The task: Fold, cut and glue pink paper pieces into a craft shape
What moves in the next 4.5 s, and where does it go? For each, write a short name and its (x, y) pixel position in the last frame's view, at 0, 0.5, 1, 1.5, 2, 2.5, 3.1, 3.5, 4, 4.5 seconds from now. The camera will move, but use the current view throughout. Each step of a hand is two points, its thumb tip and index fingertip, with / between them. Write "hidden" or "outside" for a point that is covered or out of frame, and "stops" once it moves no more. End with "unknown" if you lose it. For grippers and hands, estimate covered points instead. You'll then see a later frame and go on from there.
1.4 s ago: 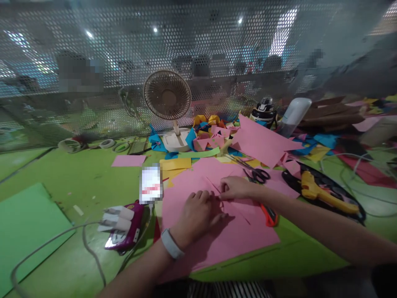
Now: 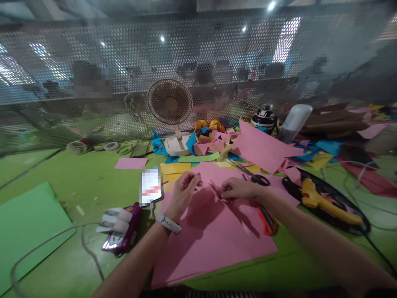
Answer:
folded pink paper piece: (223, 199) (222, 203) (223, 207) (217, 182) (212, 198) (203, 184) (199, 175) (202, 177) stops
left hand: (201, 176)/(200, 181) (211, 187)/(209, 195) (210, 188)/(209, 197) (213, 193)/(212, 195) (206, 186)/(216, 195) (204, 187)/(204, 193) (204, 190)/(206, 191) (207, 192)/(209, 194) (210, 196)/(212, 193) (209, 195)/(212, 193)
right hand: (224, 197)/(224, 200) (217, 201)/(211, 200) (216, 194)/(221, 198) (217, 185)/(215, 183) (222, 199)/(210, 198) (212, 204)/(206, 204) (211, 196)/(211, 200) (213, 197)/(213, 200) stops

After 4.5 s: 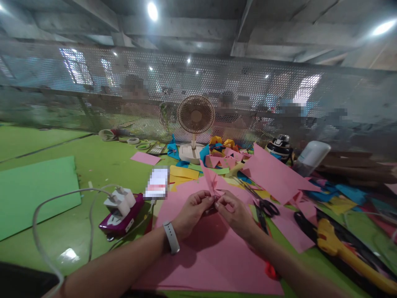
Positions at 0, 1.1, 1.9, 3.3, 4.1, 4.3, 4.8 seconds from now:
folded pink paper piece: (211, 182) (210, 182) (210, 181) (235, 216) (215, 196) (214, 196) (209, 194)
left hand: (215, 198)/(218, 199) (215, 195)/(214, 200) (213, 194)/(212, 198) (217, 209)/(223, 187) (199, 177)/(210, 182) (213, 192)/(214, 198) (210, 190)/(210, 195)
right hand: (217, 204)/(219, 210) (213, 201)/(211, 212) (218, 197)/(214, 215) (242, 205)/(242, 212) (219, 201)/(225, 210) (215, 202)/(221, 210) (219, 215)/(209, 208)

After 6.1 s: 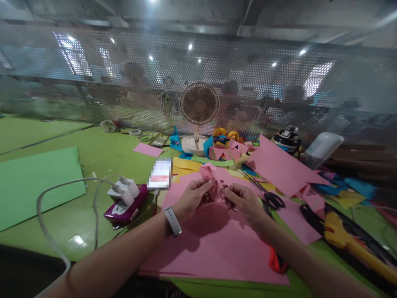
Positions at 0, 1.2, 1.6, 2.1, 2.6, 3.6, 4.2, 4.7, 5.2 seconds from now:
left hand: (215, 182)/(216, 190) (218, 186)/(220, 189) (220, 188)/(221, 190) (223, 190)/(221, 194) (221, 189)/(222, 190) (219, 185)/(217, 191) (218, 184)/(219, 184) (218, 185)/(216, 188) (222, 191)/(222, 185)
right hand: (223, 189)/(226, 199) (224, 188)/(226, 199) (224, 188)/(225, 198) (222, 191)/(225, 201) (222, 190)/(225, 201) (219, 191)/(220, 204) (217, 196)/(217, 206) (222, 193)/(222, 203) (220, 194)/(221, 204)

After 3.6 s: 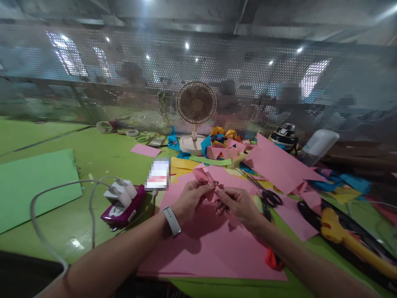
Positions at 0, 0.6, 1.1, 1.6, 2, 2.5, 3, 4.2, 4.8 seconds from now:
folded pink paper piece: (210, 184) (207, 182) (208, 182) (207, 180) (207, 182) (214, 185) (216, 178) (220, 166) (228, 177)
left hand: (216, 184)/(215, 190) (215, 183)/(217, 184) (216, 184)/(214, 187) (220, 190)/(220, 184) (217, 185)/(216, 179) (210, 179)/(210, 176) (205, 171)/(205, 167) (214, 182)/(213, 172) (207, 174)/(206, 165)
right hand: (217, 191)/(218, 203) (215, 195)/(215, 205) (220, 192)/(220, 202) (218, 194)/(219, 203) (219, 194)/(220, 204) (227, 184)/(220, 196) (229, 187)/(221, 183) (234, 176)/(230, 172) (238, 179)/(231, 177)

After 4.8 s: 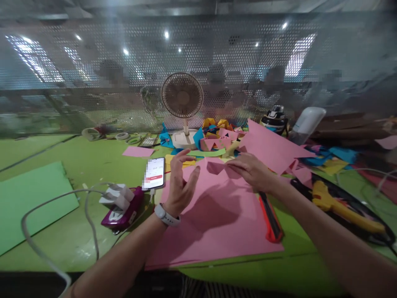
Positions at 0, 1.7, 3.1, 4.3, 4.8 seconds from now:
folded pink paper piece: (221, 167) (220, 188) (222, 189) (210, 196) (211, 198)
yellow hot glue gun: (335, 204) hidden (291, 184) (234, 203) (232, 204)
left hand: (198, 167)/(196, 159) (204, 186)/(207, 185) (209, 204)/(215, 197) (203, 193)/(202, 193) (202, 194)/(202, 192)

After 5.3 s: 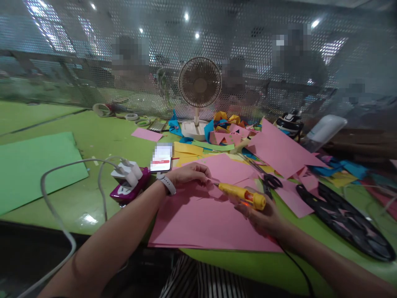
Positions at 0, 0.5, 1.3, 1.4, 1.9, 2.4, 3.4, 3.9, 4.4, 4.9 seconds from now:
yellow hot glue gun: (243, 195) (243, 195) (244, 196) (245, 196) (262, 193) (340, 209) (343, 214) stops
thin metal tweezers: hidden hidden hidden hidden hidden (253, 156) (246, 152) (250, 144) (220, 150) (216, 153)
right hand: (236, 207)/(238, 203) (235, 206)/(239, 204) (236, 209)/(242, 207) (236, 208)/(244, 208) (251, 208)/(254, 203) (324, 216)/(339, 212) (244, 156)/(249, 156) (253, 152)/(252, 153) (224, 157)/(220, 154) (220, 159)/(212, 155)

